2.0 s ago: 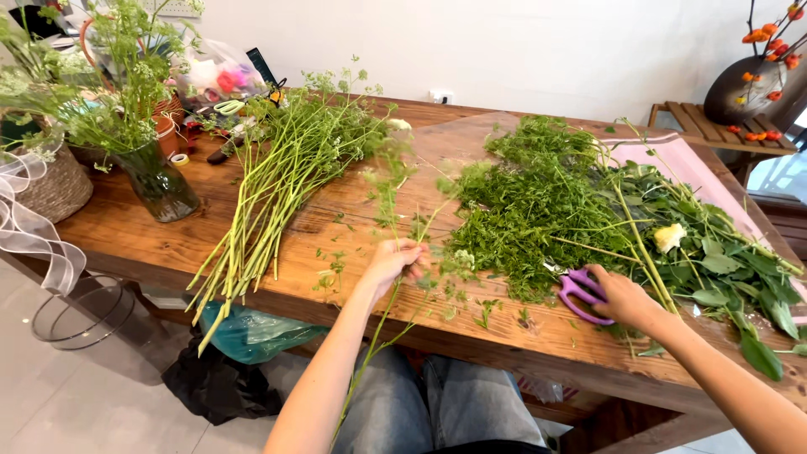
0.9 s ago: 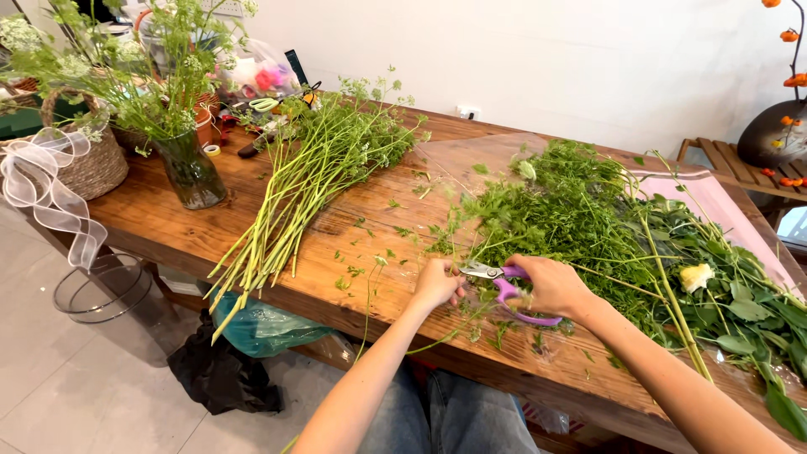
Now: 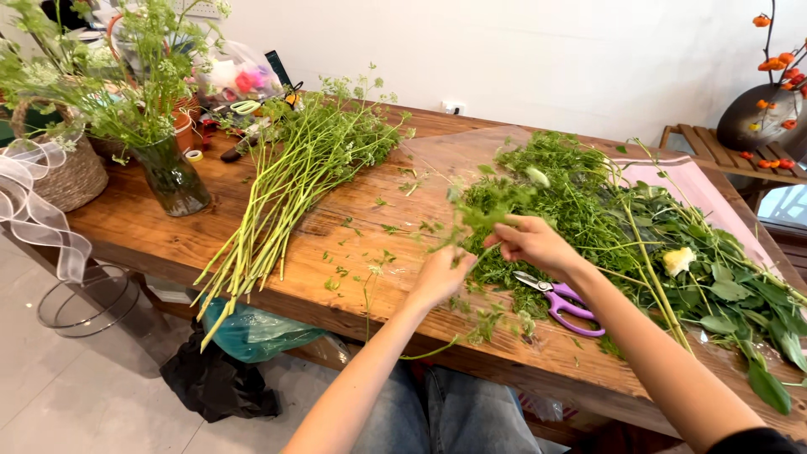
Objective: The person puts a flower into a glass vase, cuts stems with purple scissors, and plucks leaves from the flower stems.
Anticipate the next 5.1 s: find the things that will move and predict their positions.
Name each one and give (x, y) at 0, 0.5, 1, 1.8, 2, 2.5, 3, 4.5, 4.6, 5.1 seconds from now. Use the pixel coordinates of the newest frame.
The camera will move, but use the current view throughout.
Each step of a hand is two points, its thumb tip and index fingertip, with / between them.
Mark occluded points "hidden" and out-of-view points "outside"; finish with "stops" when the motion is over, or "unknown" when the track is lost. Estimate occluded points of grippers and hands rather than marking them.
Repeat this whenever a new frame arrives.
branching flower stem with white blossoms: (464, 269) (458, 287) (458, 291) (451, 285) (448, 291) (447, 299) (448, 302) (448, 293) (448, 293) (437, 289)
left hand: (476, 257)/(476, 262) (468, 257)/(471, 262) (470, 257)/(471, 266) (468, 242)/(468, 255) (467, 248)/(467, 260) (464, 256)/(469, 261) (473, 236)/(475, 248) (471, 242)/(472, 246) (472, 242)/(472, 246) (449, 235)/(452, 239)
right hand: (498, 227)/(488, 220) (458, 236)/(475, 259) (469, 254)/(482, 268) (467, 241)/(488, 252) (491, 239)/(503, 243) (479, 231)/(463, 213) (474, 233)/(469, 234) (470, 231)/(477, 241) (469, 235)/(475, 245) (504, 221)/(501, 208)

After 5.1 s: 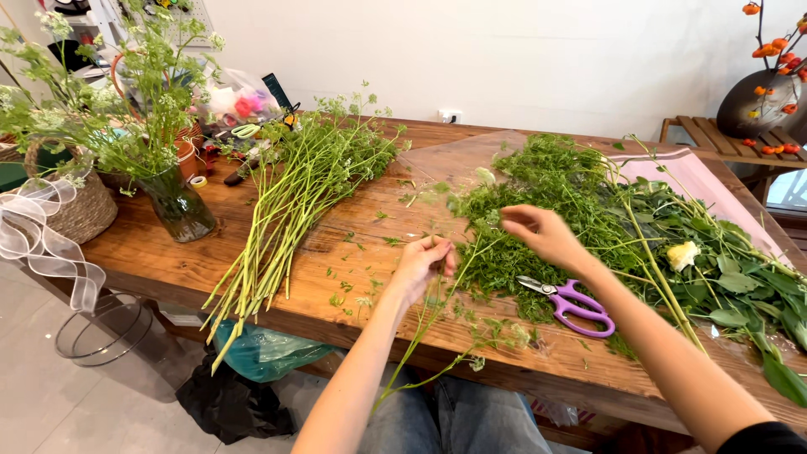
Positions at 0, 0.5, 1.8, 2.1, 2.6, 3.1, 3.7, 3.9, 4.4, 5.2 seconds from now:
branching flower stem with white blossoms: (441, 298) (438, 304) (437, 302) (430, 302) (437, 300) (437, 300) (439, 303) (434, 303) (431, 298) (418, 305)
left hand: (449, 244)/(452, 247) (457, 238)/(455, 238) (458, 237)/(457, 239) (444, 239)/(444, 239) (464, 226)/(466, 227) (474, 227)/(471, 227) (472, 226)/(467, 228) (468, 229)/(463, 231) (453, 222)/(448, 224) (423, 235)/(433, 238)
right hand: (503, 226)/(499, 214) (473, 227)/(471, 234) (472, 229)/(473, 230) (496, 224)/(490, 208) (476, 215)/(471, 219) (484, 219)/(478, 227) (473, 216)/(475, 207) (497, 195)/(497, 197) (503, 188)/(501, 206) (469, 242)/(460, 229)

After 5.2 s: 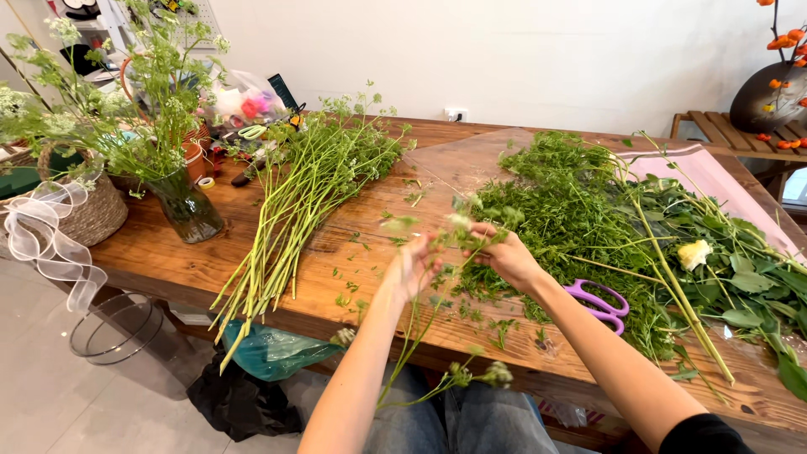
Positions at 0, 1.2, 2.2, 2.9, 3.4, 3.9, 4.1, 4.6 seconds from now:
left hand: (427, 233)/(437, 235) (461, 266)/(466, 270) (466, 231)/(466, 241) (455, 246)/(454, 250) (459, 245)/(459, 252) (445, 247)/(446, 254) (445, 243)/(447, 249) (454, 246)/(453, 247)
right hand: (474, 239)/(465, 227) (467, 238)/(456, 228) (455, 233)/(449, 228) (463, 235)/(460, 227) (464, 241)/(458, 233) (506, 219)/(506, 212) (479, 237)/(479, 239) (462, 251)/(460, 244)

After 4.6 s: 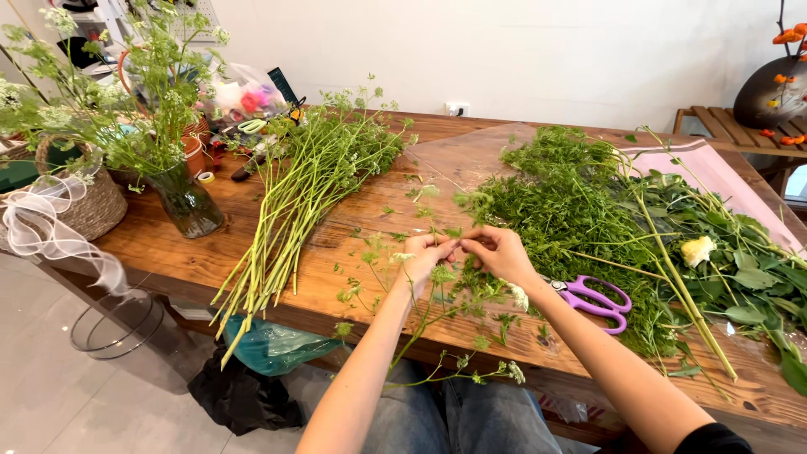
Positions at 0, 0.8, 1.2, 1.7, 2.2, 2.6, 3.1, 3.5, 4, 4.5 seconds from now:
right hand: (465, 245)/(463, 239) (463, 249)/(462, 246) (465, 252)/(461, 250) (482, 247)/(481, 239) (475, 228)/(472, 232) (476, 238)/(474, 236) (477, 232)/(480, 243) (473, 242)/(467, 242) (481, 245)/(477, 244) (477, 238)/(468, 232)

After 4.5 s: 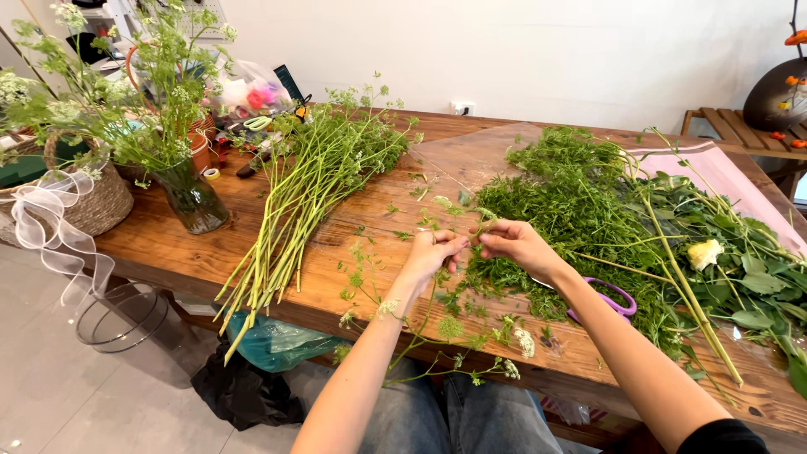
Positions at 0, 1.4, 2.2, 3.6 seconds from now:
branching flower stem with white blossoms: (429, 309) (428, 315) (372, 302) (341, 129)
left hand: (468, 240)/(467, 243) (480, 255)/(473, 279) (390, 178)/(392, 190) (325, 203)/(341, 206)
right hand: (481, 238)/(472, 232) (474, 225)/(467, 229) (376, 281)/(374, 287) (505, 193)/(495, 193)

